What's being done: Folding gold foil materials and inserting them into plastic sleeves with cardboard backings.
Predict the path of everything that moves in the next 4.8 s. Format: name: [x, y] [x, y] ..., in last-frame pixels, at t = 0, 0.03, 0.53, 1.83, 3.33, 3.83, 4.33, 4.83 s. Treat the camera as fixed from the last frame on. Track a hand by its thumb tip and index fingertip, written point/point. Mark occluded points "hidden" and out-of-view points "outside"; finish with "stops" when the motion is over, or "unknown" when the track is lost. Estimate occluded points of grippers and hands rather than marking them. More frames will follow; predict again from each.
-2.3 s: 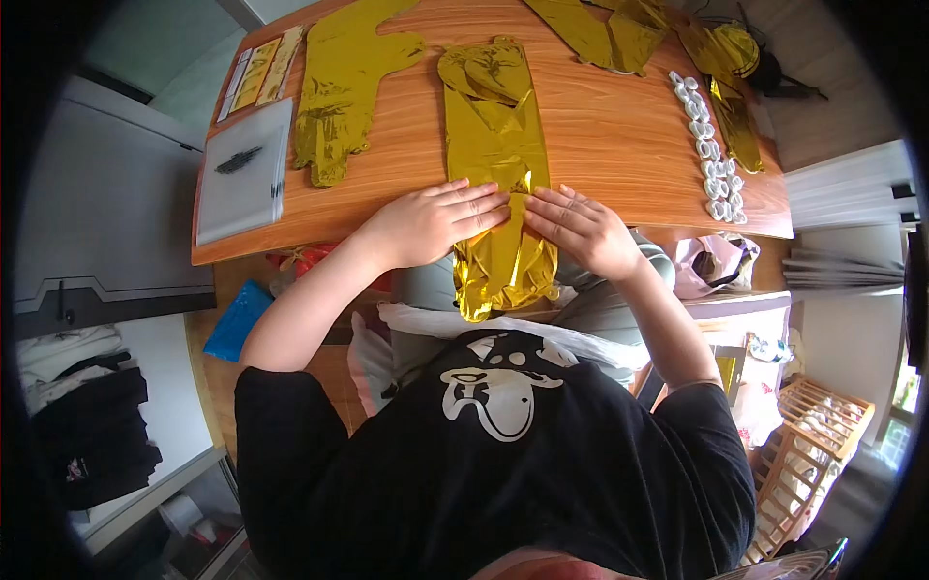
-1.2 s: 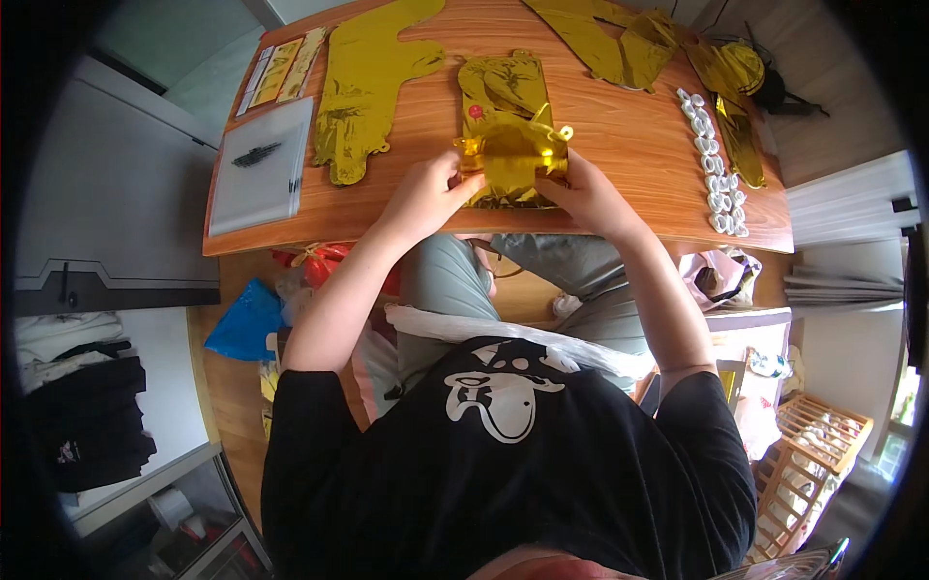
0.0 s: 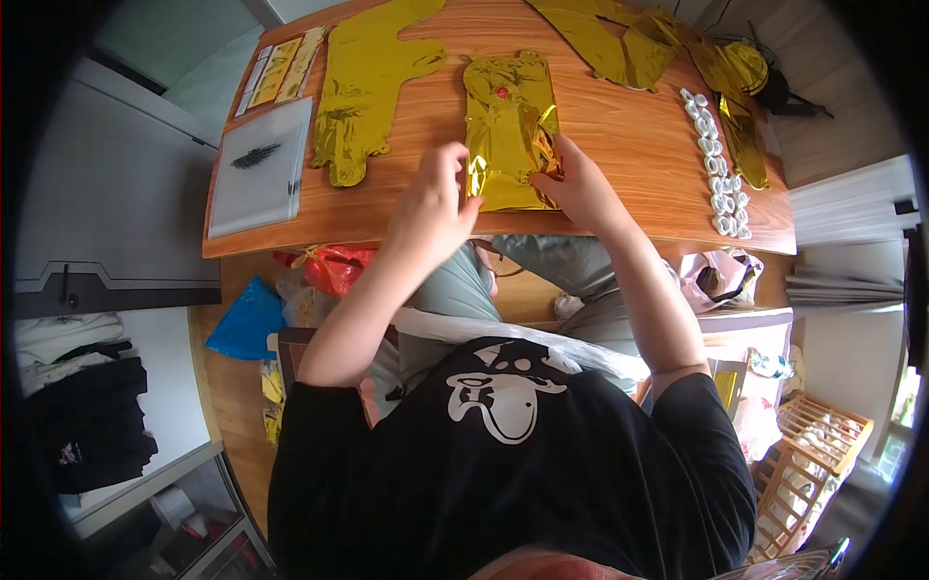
gold foil balloon: [511, 136] [511, 136] [512, 135] [514, 138] [517, 151] [522, 159] [521, 159] [521, 173]
left hand: [478, 196]/[465, 160] [479, 194]/[467, 162] [498, 254]/[496, 211] [510, 253]/[513, 210] [472, 250]/[483, 236] [469, 251]/[484, 241] [488, 245]/[496, 170] [475, 239]/[491, 179]
right hand: [536, 176]/[539, 145] [535, 176]/[540, 145] [536, 177]/[542, 153] [571, 220]/[578, 206] [574, 236]/[570, 222] [580, 248]/[582, 245] [564, 241]/[577, 184] [579, 239]/[560, 194]

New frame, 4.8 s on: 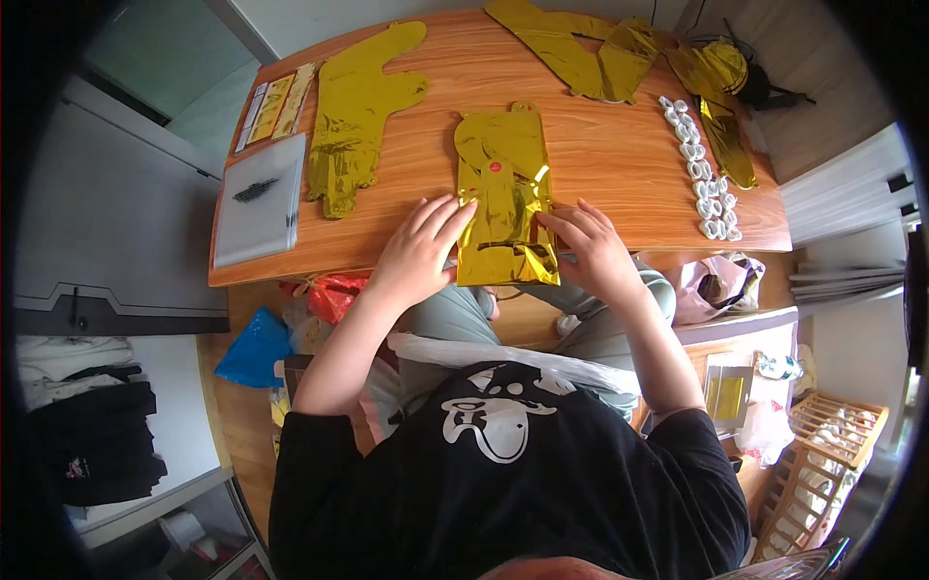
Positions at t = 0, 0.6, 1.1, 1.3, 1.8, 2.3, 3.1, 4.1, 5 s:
gold foil balloon: [504, 196] [503, 205] [501, 207] [501, 206] [502, 206] [503, 194] [503, 168] stops
left hand: [464, 262]/[475, 204] [455, 261]/[483, 222] [456, 261]/[484, 224] [458, 258]/[485, 225] [456, 262]/[486, 225] [464, 253]/[482, 217] [468, 202]/[450, 155] [513, 206]/[531, 164] [513, 217]/[529, 168]
right hand: [565, 257]/[542, 214] [563, 256]/[538, 220] [556, 250]/[528, 223] [551, 254]/[527, 226] [553, 253]/[525, 225] [556, 245]/[537, 222] [534, 181]/[558, 157] [535, 182]/[560, 143] [559, 216]/[576, 171]

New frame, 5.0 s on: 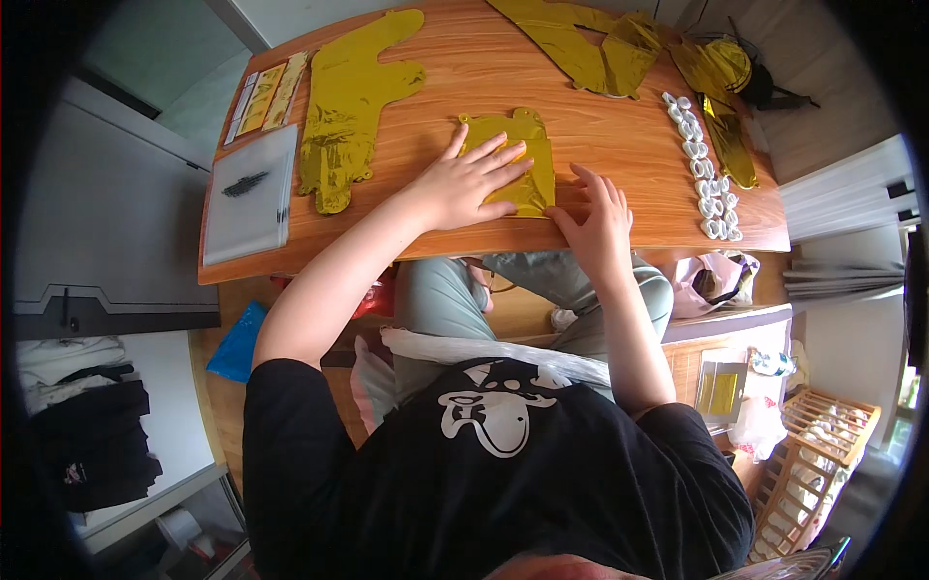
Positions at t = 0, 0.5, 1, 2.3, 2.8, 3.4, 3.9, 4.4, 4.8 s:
left hand: [511, 211]/[527, 162] [500, 208]/[514, 158] [465, 216]/[471, 142] [501, 203]/[515, 145] [466, 423]/[524, 485] unknown
right hand: [559, 211]/[577, 165] [505, 168]/[510, 130] [492, 182]/[513, 136] [542, 223]/[530, 134] [537, 221]/[527, 134] [537, 224]/[528, 133] [539, 227]/[532, 137] [526, 227]/[518, 139] [536, 226]/[527, 146]

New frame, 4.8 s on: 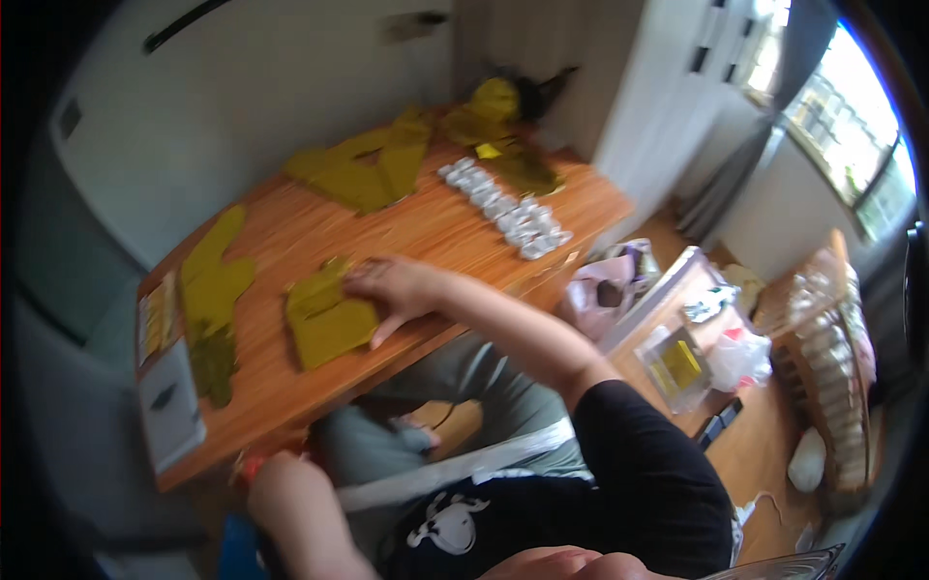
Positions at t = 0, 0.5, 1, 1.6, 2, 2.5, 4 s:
gold foil balloon: [331, 315] [337, 350] [341, 343] [351, 323] stops
left hand: outside [368, 392]/[359, 350] [327, 355]/[315, 311] [339, 309]/[339, 272] [354, 327]/[349, 271] stops
right hand: [376, 352]/[340, 289] [405, 381]/[351, 319] [393, 328]/[380, 310] [383, 283]/[375, 260] [380, 279]/[362, 273] [376, 282]/[364, 277] [379, 289]/[364, 287]

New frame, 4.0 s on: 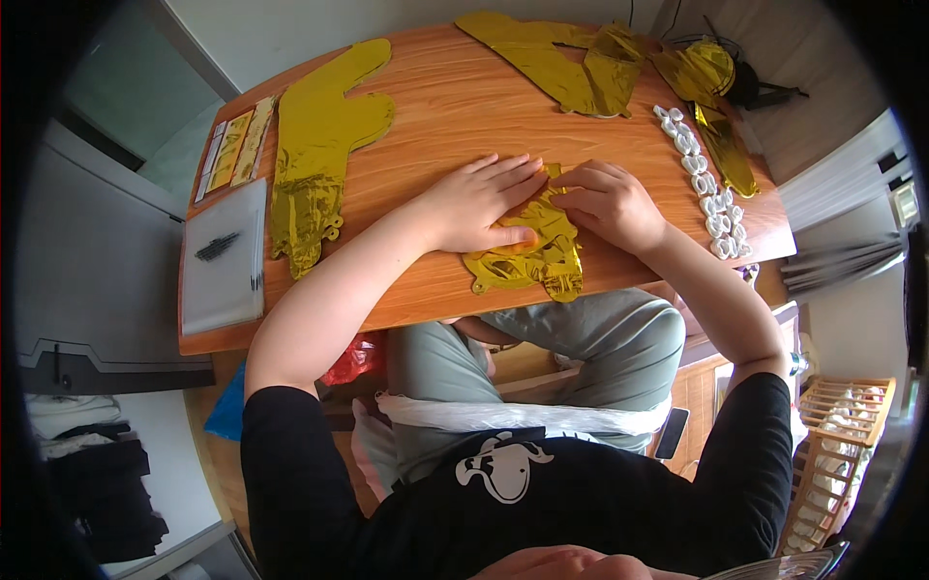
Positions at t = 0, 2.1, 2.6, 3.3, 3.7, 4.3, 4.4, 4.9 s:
left hand: [532, 241]/[539, 172] [536, 238]/[555, 175] [531, 267]/[554, 175] [530, 193]/[552, 166] [517, 217]/[554, 173] [525, 226]/[550, 177] [526, 226]/[549, 182] [521, 220]/[550, 184]
right hand: [572, 207]/[560, 198] [585, 241]/[564, 225] [588, 253]/[570, 238] [541, 220]/[534, 211] [546, 223]/[542, 203] [552, 240]/[543, 219] [555, 238]/[545, 218] [558, 293]/[540, 267]

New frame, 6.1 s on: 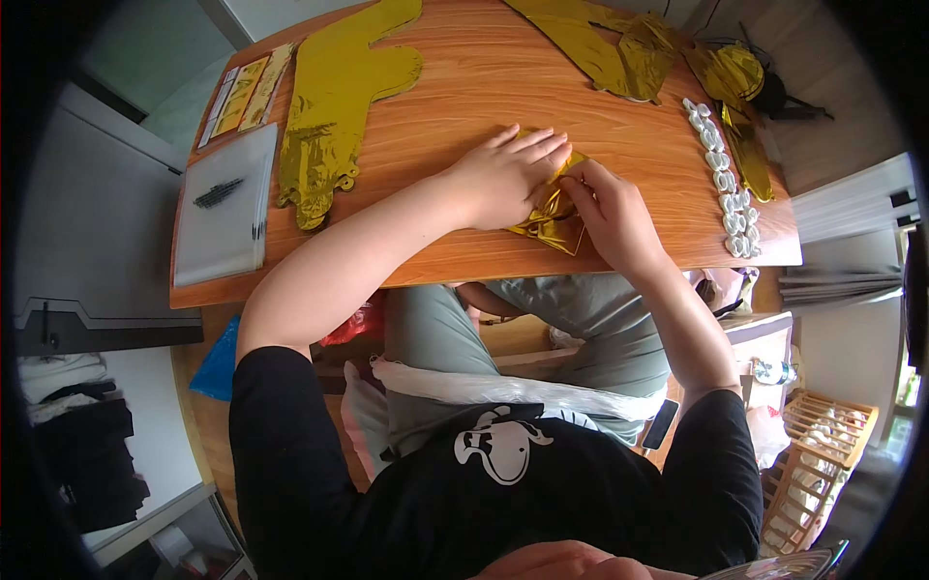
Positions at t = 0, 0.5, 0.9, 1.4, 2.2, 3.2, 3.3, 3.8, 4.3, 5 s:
gold foil balloon: [549, 196] [537, 196] [536, 195] [543, 195] [547, 189] [551, 189] [552, 190] [544, 188] [543, 190] [533, 173]
left hand: [531, 181]/[569, 149] [486, 191]/[533, 139] [474, 213]/[528, 141] [539, 193]/[546, 124] [540, 200]/[557, 147] [538, 208]/[576, 171] [538, 218]/[578, 173] [542, 207]/[575, 172] [560, 170]/[572, 155] [533, 116]/[548, 142]
right hand: [572, 184]/[573, 183] [560, 174]/[566, 171] [556, 170]/[559, 163] [557, 170]/[562, 158] [574, 236]/[564, 203] [571, 233]/[568, 211] [569, 227]/[567, 209] [568, 214]/[570, 189] [599, 181]/[607, 155] [582, 181]/[558, 145]

